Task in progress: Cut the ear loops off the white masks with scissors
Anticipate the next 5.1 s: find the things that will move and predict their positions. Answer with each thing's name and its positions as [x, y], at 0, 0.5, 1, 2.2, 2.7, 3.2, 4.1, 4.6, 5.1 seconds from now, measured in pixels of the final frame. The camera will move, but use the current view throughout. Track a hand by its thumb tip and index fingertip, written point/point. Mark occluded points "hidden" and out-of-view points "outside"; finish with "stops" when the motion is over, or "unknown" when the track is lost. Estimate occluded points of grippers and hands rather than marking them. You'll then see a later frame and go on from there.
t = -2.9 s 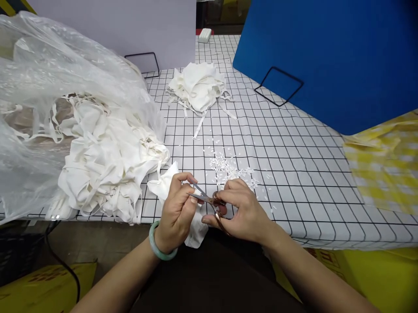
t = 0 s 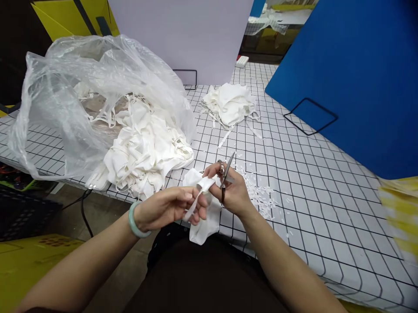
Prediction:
metal scissors: [225, 176] [217, 181] [226, 200] [230, 203] [254, 210] [209, 199] [197, 159] [216, 223] [221, 174]
white face mask: [202, 204] [202, 215] [201, 218] [185, 198] [186, 193] [190, 208] [230, 99] stops
white face mask: hidden hidden hidden hidden hidden hidden [175, 155] [193, 181] [187, 168]
left hand: [199, 195]/[204, 205] [211, 184]/[218, 195] [213, 185]/[221, 195] [222, 193]/[229, 203] [242, 196]/[246, 206] [200, 191]/[207, 185] [185, 173]/[188, 175] [190, 173]/[194, 179] [213, 213]/[217, 227]
right hand: [205, 184]/[208, 180] [196, 195]/[204, 193] [212, 213]/[228, 214] [217, 210]/[238, 222] [240, 215]/[252, 227] [207, 200]/[207, 197] [199, 165]/[201, 164] [202, 218]/[212, 224] [203, 186]/[208, 189]

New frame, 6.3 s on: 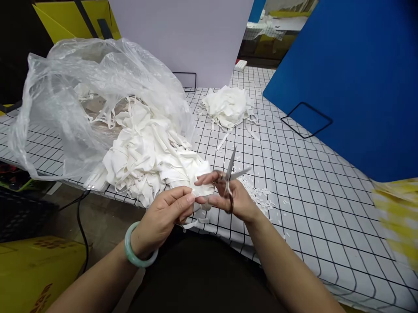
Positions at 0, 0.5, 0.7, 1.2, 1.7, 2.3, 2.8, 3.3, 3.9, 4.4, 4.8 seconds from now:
metal scissors: [228, 178] [237, 200] [236, 211] [238, 211] [237, 210] [264, 211] [245, 183] [190, 152] [254, 217] [221, 169] [220, 181]
white face mask: [187, 174] [194, 173] [198, 173] [203, 173] [204, 174] [211, 175] [203, 165] [187, 181] [177, 171] [178, 177] [180, 172]
left hand: [194, 193]/[204, 205] [218, 190]/[227, 204] [222, 195]/[229, 207] [227, 198]/[231, 211] [230, 200]/[233, 212] [252, 200]/[252, 211] [214, 191]/[219, 210] [163, 188]/[161, 218] [197, 164]/[207, 171] [206, 187]/[211, 204] [205, 179]/[213, 189]
right hand: [204, 197]/[205, 186] [219, 208]/[222, 207] [223, 222]/[235, 225] [224, 223]/[240, 226] [224, 220]/[245, 228] [250, 214]/[256, 227] [224, 190]/[227, 184] [185, 165]/[194, 164] [215, 223]/[226, 223] [201, 180]/[208, 179] [199, 187]/[206, 186]

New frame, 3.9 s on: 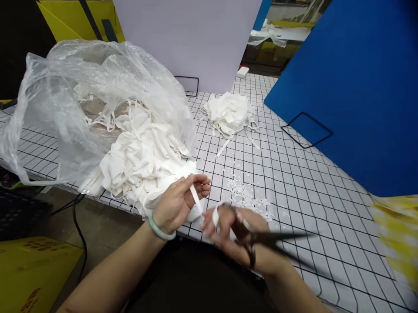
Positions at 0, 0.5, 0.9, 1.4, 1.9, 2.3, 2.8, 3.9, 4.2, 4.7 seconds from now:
metal scissors: [256, 238] [222, 181] [221, 193] [227, 214] [228, 215] [231, 218] [255, 227] [283, 111] [223, 168] [237, 259]
white face mask: [176, 183] [175, 186] [175, 182] [179, 187] [180, 187] [177, 187] [181, 191] [240, 100] [232, 109] [232, 109]
left hand: [198, 174]/[208, 182] [206, 201]/[211, 219] [206, 192]/[214, 203] [221, 202]/[220, 218] [225, 206]/[226, 221] [227, 209]/[230, 222] [252, 218]/[251, 231] [229, 118]/[236, 109] [195, 175]/[197, 176] [211, 201]/[216, 206]
right hand: [215, 242]/[226, 242] [201, 192]/[208, 189] [199, 199]/[206, 197] [213, 228]/[232, 229] [214, 230]/[237, 235] [217, 230]/[241, 238] [244, 235]/[256, 246] [256, 117]/[263, 117] [220, 176]/[226, 174] [215, 260]/[226, 253]

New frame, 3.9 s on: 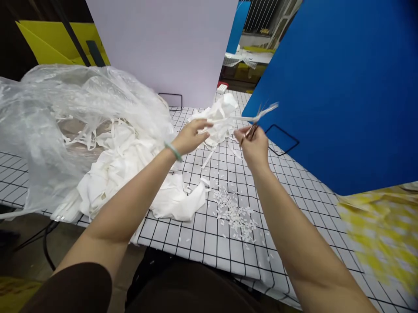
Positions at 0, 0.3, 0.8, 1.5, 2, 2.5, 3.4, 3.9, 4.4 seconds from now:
metal scissors: [251, 129] [206, 181] [220, 276] [210, 175] [215, 226] [215, 237] [221, 240] [272, 232] [201, 242]
white face mask: [219, 116] [213, 124] stops
white face mask: [179, 200] [186, 202] [176, 210] [185, 213] [174, 217] [177, 216] [181, 215] [191, 216] [167, 207]
left hand: [207, 135]/[213, 127] [179, 191]/[182, 191] [193, 218]/[198, 222] [182, 232]/[186, 242] [192, 216]/[202, 230] [203, 228]/[208, 244] [212, 232]/[220, 245] [229, 222]/[230, 244] unknown
right hand: [231, 133]/[236, 133] [204, 188]/[210, 186] [198, 281]/[210, 271] [191, 198]/[196, 190] [195, 236]/[205, 231] [202, 257]/[225, 258] [210, 255]/[235, 262] [258, 236]/[243, 229] [192, 219]/[169, 220]

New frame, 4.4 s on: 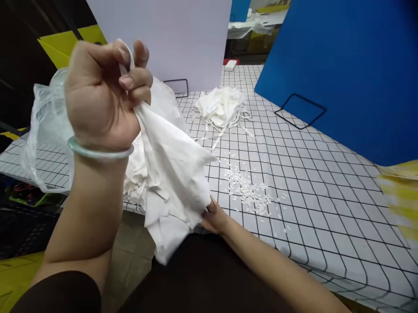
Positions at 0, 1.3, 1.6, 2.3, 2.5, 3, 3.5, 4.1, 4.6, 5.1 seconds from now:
metal scissors: [210, 207] [200, 173] [202, 181] [218, 203] [218, 202] [219, 203] [235, 205] [236, 207] [238, 209] [231, 193]
white face mask: [176, 178] [182, 176] [182, 174] [185, 178] [184, 177] [184, 178] [188, 177] [189, 177] [190, 178] [172, 187]
right hand: [199, 186]/[180, 192] [180, 186]/[189, 180] [181, 191]/[193, 188] [208, 216]/[229, 218] [208, 216]/[230, 218] [208, 213]/[232, 219] [224, 214]/[249, 225] [225, 220]/[245, 225] [224, 217]/[245, 228] [210, 205]/[221, 197]

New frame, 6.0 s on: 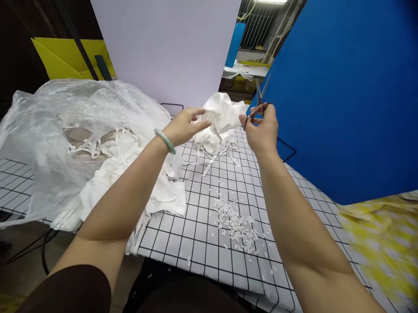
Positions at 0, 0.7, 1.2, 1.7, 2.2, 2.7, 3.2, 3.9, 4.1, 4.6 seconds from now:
metal scissors: [259, 104] [205, 268] [216, 265] [208, 209] [168, 223] [186, 209] [195, 191] [193, 205] [188, 210] [209, 243]
white face mask: [222, 114] [213, 137] stops
white face mask: [168, 197] [168, 208] [178, 238] [175, 236] [172, 232] [171, 244] [175, 249] [177, 259] [177, 265] [186, 265]
left hand: [210, 128]/[209, 120] [165, 213]/[163, 213] [190, 224]/[190, 228] [132, 241]/[138, 257] [147, 238]/[136, 237] [162, 226]/[154, 236] [170, 230]/[172, 236] [180, 227]/[185, 239] [177, 218]/[186, 234] [195, 231]/[199, 251]
right hand: [240, 117]/[249, 116] [187, 273]/[197, 265] [199, 271]/[208, 269] [190, 213]/[196, 212] [173, 228]/[174, 226] [170, 217]/[175, 207] [178, 210]/[182, 203] [176, 228]/[180, 216] [174, 229]/[177, 221] [197, 266]/[214, 259]

